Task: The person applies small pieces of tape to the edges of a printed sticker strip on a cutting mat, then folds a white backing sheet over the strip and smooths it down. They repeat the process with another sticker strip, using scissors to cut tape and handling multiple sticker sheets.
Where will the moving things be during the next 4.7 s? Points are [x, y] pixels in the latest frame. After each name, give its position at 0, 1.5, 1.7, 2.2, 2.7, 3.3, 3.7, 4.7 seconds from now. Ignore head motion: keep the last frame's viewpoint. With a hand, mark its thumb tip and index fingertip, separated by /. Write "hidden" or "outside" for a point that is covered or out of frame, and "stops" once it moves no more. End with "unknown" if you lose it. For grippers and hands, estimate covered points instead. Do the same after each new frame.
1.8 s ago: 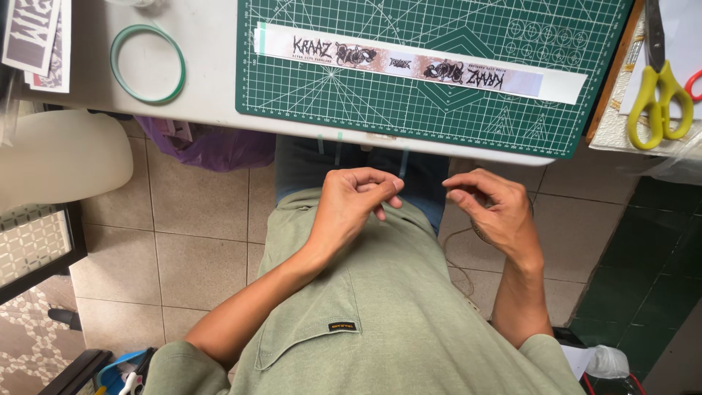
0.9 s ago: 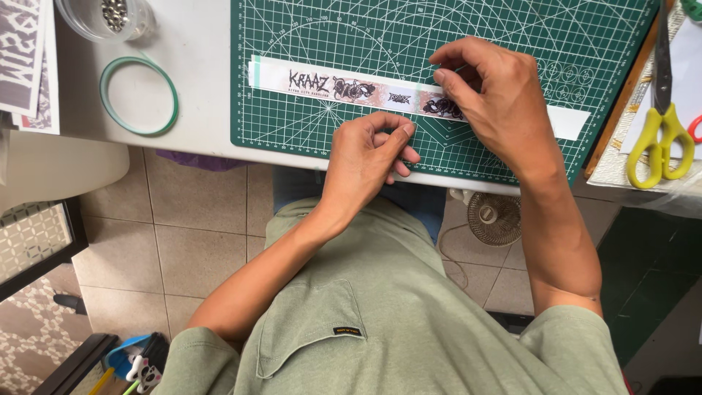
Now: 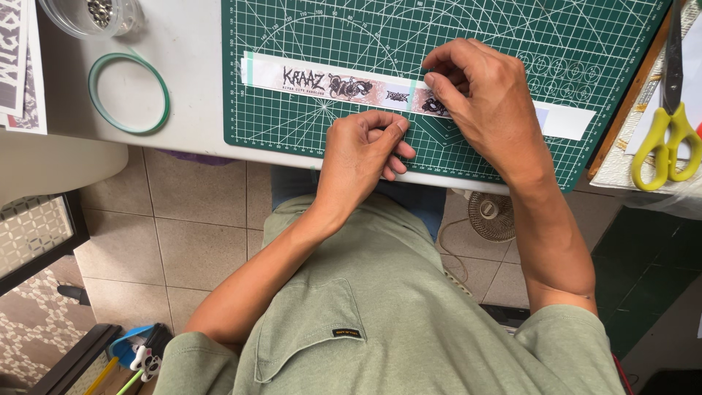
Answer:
small piece of green tape: [411, 97] [372, 104] [366, 104] [359, 109] [354, 109] [393, 100] stops
left hand: [404, 122]/[411, 127] [367, 126]/[375, 128] [360, 126]/[369, 126] [355, 130]/[363, 132] [350, 129]/[359, 133] [339, 135]/[351, 142] [312, 121]/[316, 96] [182, 141]/[161, 82]
right hand: [427, 72]/[429, 65] [383, 79]/[385, 72] [378, 79]/[380, 72] [361, 90]/[375, 77] [355, 89]/[368, 76] [345, 89]/[360, 75] [335, 84]/[347, 70] [203, 114]/[188, 91]

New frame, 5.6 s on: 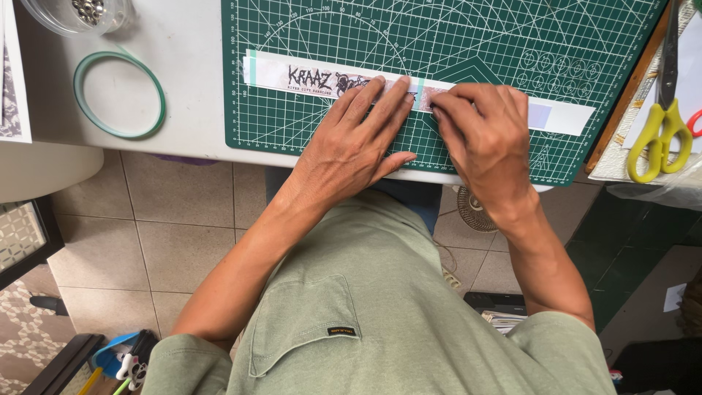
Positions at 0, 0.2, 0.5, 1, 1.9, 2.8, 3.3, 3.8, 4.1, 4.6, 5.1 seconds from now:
small piece of green tape: [419, 94] [410, 92] [371, 96] [357, 102] [343, 100] [340, 108] [342, 121] [395, 116] stops
left hand: [417, 159]/[406, 97] [409, 161]/[396, 99] [372, 162]/[361, 102] [354, 164]/[347, 105] [338, 160]/[328, 103] [336, 170]/[327, 112] [337, 183]/[330, 124] [334, 217]/[327, 162] [363, 249]/[360, 199] outside outside
right hand: [434, 110]/[436, 96] [413, 106]/[418, 95] [372, 106]/[376, 91] [358, 106]/[360, 93] [344, 104]/[359, 97] [342, 117]/[350, 101] [348, 133]/[357, 120] [360, 197]/[344, 163] [396, 240]/[373, 212] outside outside

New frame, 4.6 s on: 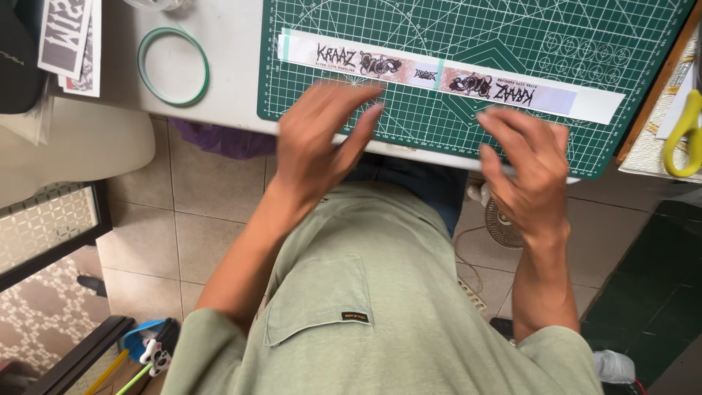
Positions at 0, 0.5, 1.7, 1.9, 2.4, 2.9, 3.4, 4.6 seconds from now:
small piece of green tape: hidden [356, 217] outside outside outside outside outside outside
left hand: [372, 115]/[371, 100] [352, 243]/[347, 225] outside outside outside outside outside outside
right hand: [481, 144]/[484, 118] [505, 266]/[515, 239] outside outside outside outside outside outside

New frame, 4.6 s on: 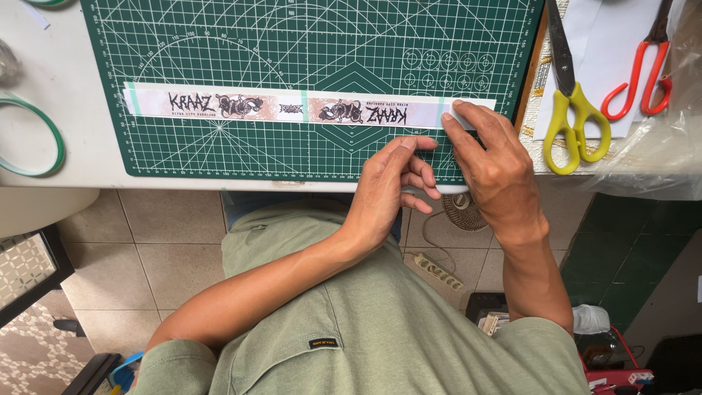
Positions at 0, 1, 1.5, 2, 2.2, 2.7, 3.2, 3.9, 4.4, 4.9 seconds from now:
left hand: [408, 141]/[437, 145] [414, 140]/[440, 145] [418, 143]/[442, 144] [419, 145]/[444, 147] [418, 145]/[444, 147] [417, 146]/[443, 146] [420, 161]/[440, 154] [454, 185]/[444, 121] stops
right hand: [454, 140]/[443, 114] [456, 129]/[451, 104] [461, 132]/[457, 108] [461, 136]/[455, 111] [461, 138]/[451, 110] [455, 144]/[443, 116] [456, 148]/[444, 123] [470, 140]/[459, 114] stops

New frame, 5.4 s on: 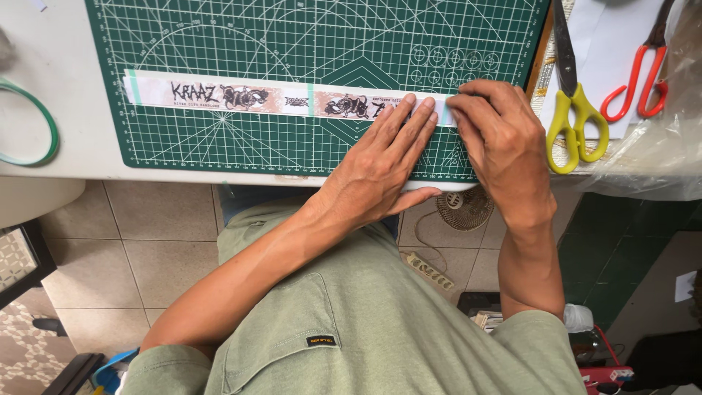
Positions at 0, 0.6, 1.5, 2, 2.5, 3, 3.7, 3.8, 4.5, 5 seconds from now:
printed KRAAZ strip with white backing: [315, 101] [315, 101] [315, 101] [315, 101] [315, 101] [315, 101] [315, 101] [315, 101] [315, 101] outside
small piece of green tape: [446, 111] [404, 115] [389, 111] [379, 120] [369, 143] [342, 167] [262, 226] [393, 126] stops
left hand: [440, 190]/[431, 112] [391, 200]/[377, 120] [370, 193]/[358, 114] [357, 208]/[346, 126] [346, 237]/[332, 152] [309, 271]/[289, 187] [208, 353]/[174, 280] [196, 365]/[162, 294] outside outside
right hand: [455, 110]/[455, 97] [408, 116]/[399, 105] [371, 118]/[384, 106] [359, 132]/[368, 116] [347, 162]/[353, 145] [309, 166]/[326, 154] [215, 281]/[225, 273] [198, 298]/[208, 291] outside outside

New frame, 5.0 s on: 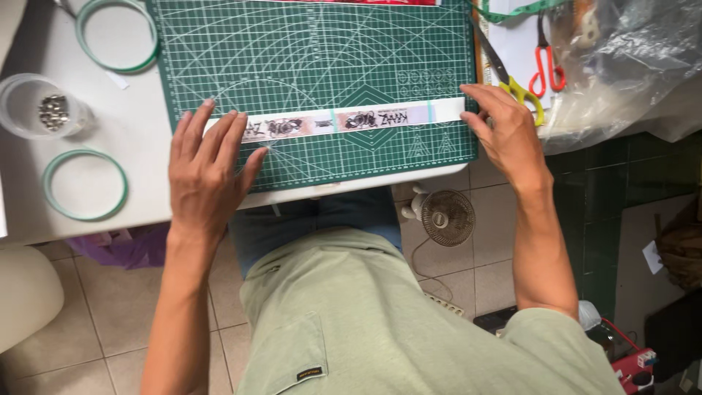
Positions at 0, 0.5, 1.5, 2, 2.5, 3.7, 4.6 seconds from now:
printed KRAAZ strip with white backing: [332, 122] [335, 98] [408, 66] [364, 43] [358, 66] [361, 43] [361, 43]
small piece of green tape: [333, 121] [333, 97] hidden hidden hidden hidden hidden
small piece of green tape: [431, 112] [432, 94] [526, 58] hidden hidden hidden hidden
left hand: [261, 147]/[243, 115] [248, 121]/[233, 95] [343, 70]/[338, 57] [278, 26]/[284, 29] [278, 97]/[291, 64] [491, 86]/[456, 36] [484, 86]/[454, 33]
right hand: [462, 116]/[464, 84] [452, 98]/[459, 83] [560, 52]/[562, 50] [508, 33]/[507, 31] [499, 78]/[492, 64] [484, 32]/[477, 12] [478, 27]/[470, 17]

